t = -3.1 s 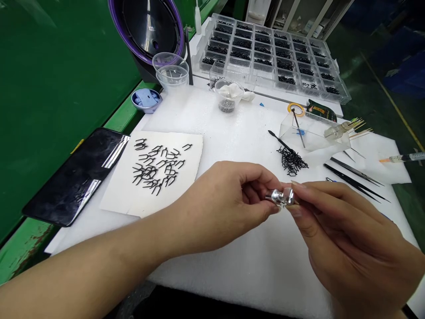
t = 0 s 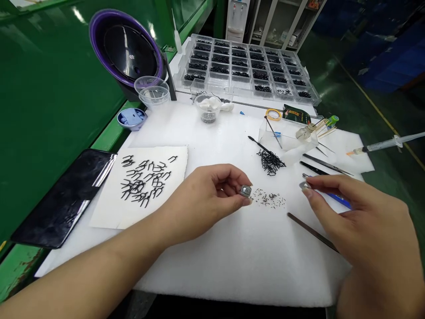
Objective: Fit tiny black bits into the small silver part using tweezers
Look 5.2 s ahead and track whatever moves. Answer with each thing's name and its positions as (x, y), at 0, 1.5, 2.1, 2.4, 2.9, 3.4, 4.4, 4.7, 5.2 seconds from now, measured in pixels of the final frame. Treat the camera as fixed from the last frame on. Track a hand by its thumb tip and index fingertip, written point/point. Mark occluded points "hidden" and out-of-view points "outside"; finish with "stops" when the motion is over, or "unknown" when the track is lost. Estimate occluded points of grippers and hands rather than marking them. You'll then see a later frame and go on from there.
small black forked piece: hidden (261, 178) (257, 182) (255, 182) (258, 191) (253, 200) (251, 200) (246, 199) hidden
left hand: (254, 201)/(250, 193) (251, 193)/(247, 187) (250, 195)/(240, 189) (252, 198)/(242, 191) (250, 196)/(243, 192) (242, 201)/(244, 199) (241, 199)/(242, 198) (232, 197)/(237, 198) (229, 198)/(234, 201)
right hand: (306, 191)/(305, 182) (267, 182)/(257, 178) (264, 186)/(256, 183) (261, 185)/(254, 180) (263, 197)/(260, 197) (259, 206)/(256, 209) (257, 207)/(252, 207) (255, 204)/(252, 209) (251, 205)/(245, 208)

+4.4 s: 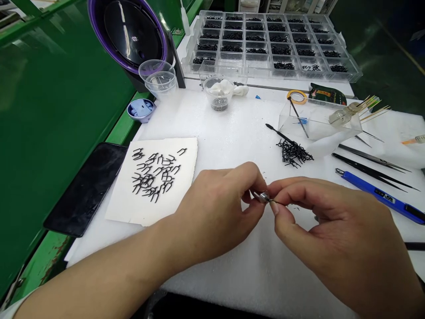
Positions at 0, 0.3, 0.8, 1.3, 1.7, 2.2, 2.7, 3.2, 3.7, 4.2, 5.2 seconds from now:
small black forked piece: (272, 200) (265, 198) hidden hidden hidden hidden hidden hidden (259, 196) (260, 198) (262, 198)
left hand: (259, 198)/(260, 198) (247, 195)/(254, 196) (244, 196)/(250, 200) (240, 197)/(246, 204) (241, 197)/(247, 204) (242, 195)/(249, 199) (241, 194)/(249, 199) (241, 194)/(250, 202) (245, 194)/(250, 197) (246, 194)/(250, 199) (249, 196)/(252, 198)
right hand: (280, 209)/(273, 210) (276, 205)/(272, 211) (271, 205)/(263, 209) (267, 206)/(260, 211) (267, 206)/(262, 212) (268, 206)/(258, 211) (266, 204)/(258, 210) (267, 204)/(258, 208) (268, 203)/(259, 208) (269, 206)/(263, 212) (270, 205)/(264, 208)

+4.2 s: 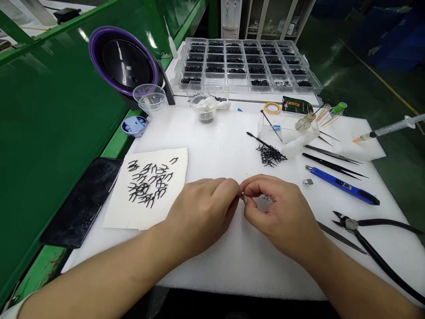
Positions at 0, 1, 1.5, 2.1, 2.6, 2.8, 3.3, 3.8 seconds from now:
small rounded silver part: hidden (240, 193) (236, 189) (228, 184) hidden hidden hidden hidden
small black forked piece: (242, 195) (244, 194) (248, 193) (280, 173) (253, 183) (252, 182) (248, 182) (239, 181)
left hand: (230, 192)/(234, 196) (233, 194)/(235, 196) (227, 189)/(232, 189) (231, 188)/(232, 179) (253, 190)/(254, 195) (249, 187)/(252, 195) (245, 185)/(245, 195) (238, 181)/(238, 192)
right hand: (249, 200)/(244, 205) (250, 200)/(245, 202) (257, 199)/(254, 204) (283, 178)/(282, 182) (257, 186)/(253, 187) (255, 186)/(249, 186) (254, 194)/(245, 187) (259, 190)/(253, 187)

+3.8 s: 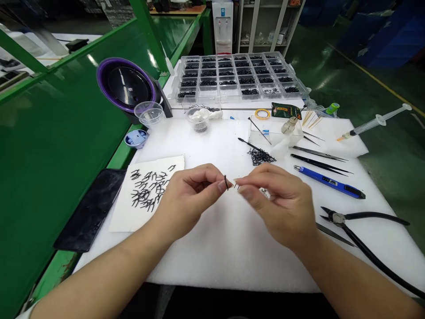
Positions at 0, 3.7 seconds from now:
left hand: (225, 182)/(226, 192) (223, 173)/(220, 163)

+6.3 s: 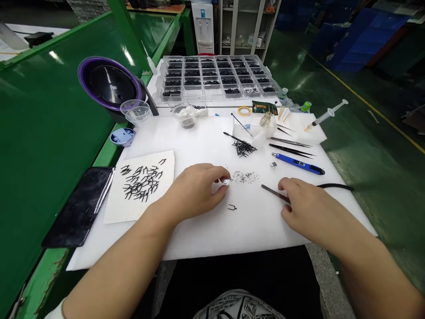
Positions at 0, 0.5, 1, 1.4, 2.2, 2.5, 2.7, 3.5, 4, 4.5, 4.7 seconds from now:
small rounded silver part: (226, 182) (227, 183) (230, 187) (231, 189) (231, 190) (232, 190) (232, 189) (238, 189) stops
long silver tweezers: (280, 196) (281, 178) (292, 177) (296, 177) (295, 183) (295, 183) (294, 182) (290, 188) (289, 188) (284, 212) (284, 209)
left hand: (223, 187)/(227, 182) (227, 187)/(232, 183) (228, 189)/(233, 187) (228, 192)/(235, 190) (228, 193)/(233, 191) (229, 192)/(233, 191) (229, 191)/(234, 190) (238, 191)/(237, 188) (238, 192)/(238, 189) (236, 189)/(242, 188) (235, 189)/(241, 188)
right hand: (291, 204)/(282, 196) (274, 190)/(271, 186) (268, 184)/(267, 183) (268, 177)/(271, 175) (263, 181)/(262, 175) (262, 180)/(261, 176) (262, 180)/(261, 176) (254, 193)/(253, 187) (252, 192)/(251, 189) (252, 200)/(248, 198) (251, 199)/(247, 197)

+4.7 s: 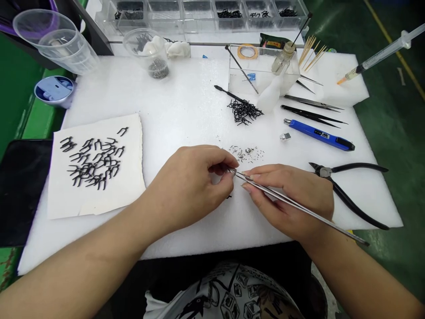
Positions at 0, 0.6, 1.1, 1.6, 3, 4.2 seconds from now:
long silver tweezers: (301, 207) (323, 167) (311, 167) (310, 167) (310, 163) (312, 192)
right hand: (251, 188)/(246, 188) (270, 158)/(275, 155) (266, 157)/(268, 152) (267, 158)/(268, 153) (267, 155)/(269, 151) (258, 181)/(258, 175)

